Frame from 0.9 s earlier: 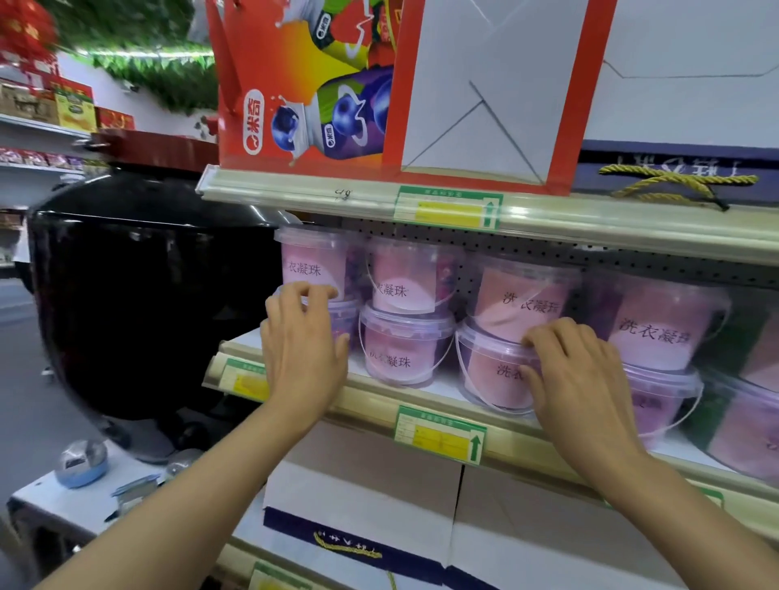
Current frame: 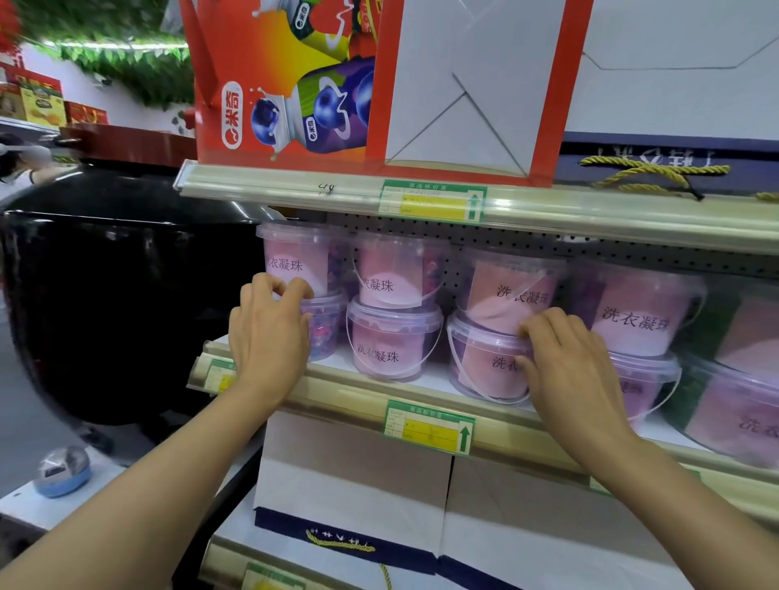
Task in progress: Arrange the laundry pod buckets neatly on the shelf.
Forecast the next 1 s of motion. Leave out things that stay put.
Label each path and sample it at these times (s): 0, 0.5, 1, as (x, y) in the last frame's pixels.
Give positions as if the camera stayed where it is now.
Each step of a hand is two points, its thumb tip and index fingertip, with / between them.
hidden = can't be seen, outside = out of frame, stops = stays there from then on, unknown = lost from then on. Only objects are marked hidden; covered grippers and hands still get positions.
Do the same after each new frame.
left hand: (294, 322)/(299, 302) (379, 345)/(382, 316) (381, 354)/(382, 310)
right hand: (527, 369)/(530, 346) (527, 368)/(529, 348) (536, 403)/(539, 351)

